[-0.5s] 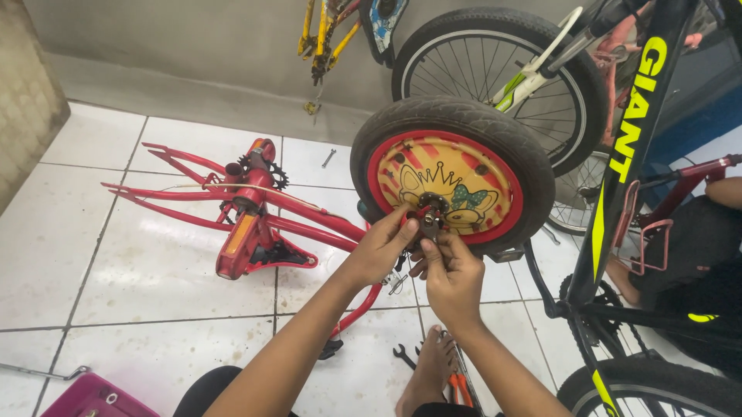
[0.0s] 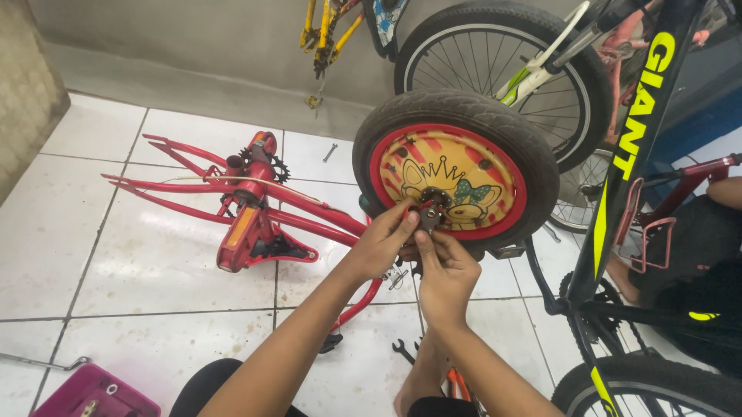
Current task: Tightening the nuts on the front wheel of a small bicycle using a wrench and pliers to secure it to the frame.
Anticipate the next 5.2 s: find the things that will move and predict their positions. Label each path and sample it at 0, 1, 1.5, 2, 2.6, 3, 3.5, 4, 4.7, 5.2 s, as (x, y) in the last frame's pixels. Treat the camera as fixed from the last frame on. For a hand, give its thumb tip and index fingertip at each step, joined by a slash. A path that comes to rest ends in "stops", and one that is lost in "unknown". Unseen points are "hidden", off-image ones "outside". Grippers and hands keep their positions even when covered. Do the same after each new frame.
flat metal wrench: (427, 225) (435, 222) (439, 220) (439, 218) (435, 218) (437, 218) (437, 221) (435, 222) (447, 222) (461, 210)
left hand: (420, 213)/(428, 234) (424, 209)/(428, 235) stops
right hand: (419, 232)/(414, 235) (429, 228)/(423, 237) (432, 226)/(429, 232) (433, 224)/(427, 230) (428, 223)/(422, 237) (431, 222)/(427, 234) (427, 230)/(428, 234) (429, 227)/(425, 243) (441, 225)/(446, 247) (477, 219)/(502, 233)

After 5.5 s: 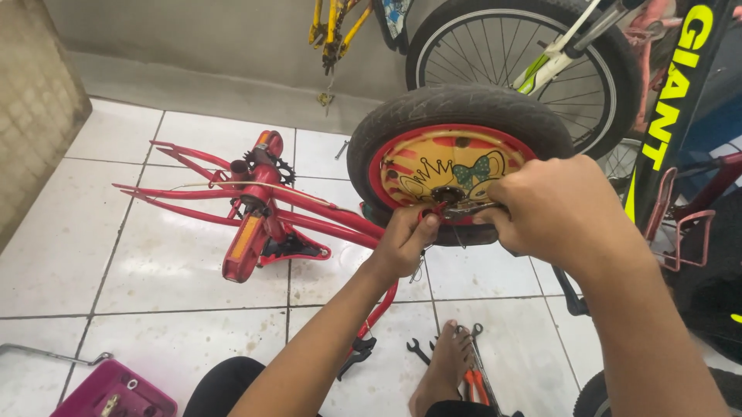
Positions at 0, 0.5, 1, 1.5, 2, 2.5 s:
flat metal wrench: (470, 208) (465, 233) (440, 233) (441, 234) (458, 234) (451, 209)
left hand: (435, 215)/(434, 237) (433, 203)/(424, 240) (428, 201)/(421, 240) (428, 199)/(422, 238) (427, 197)/(425, 240) (425, 203)/(428, 238)
right hand: (502, 213)/(523, 208) (472, 241)/(458, 254) (442, 243)/(426, 258) (440, 238)/(425, 255) (457, 240)/(456, 257) (465, 207)/(463, 196)

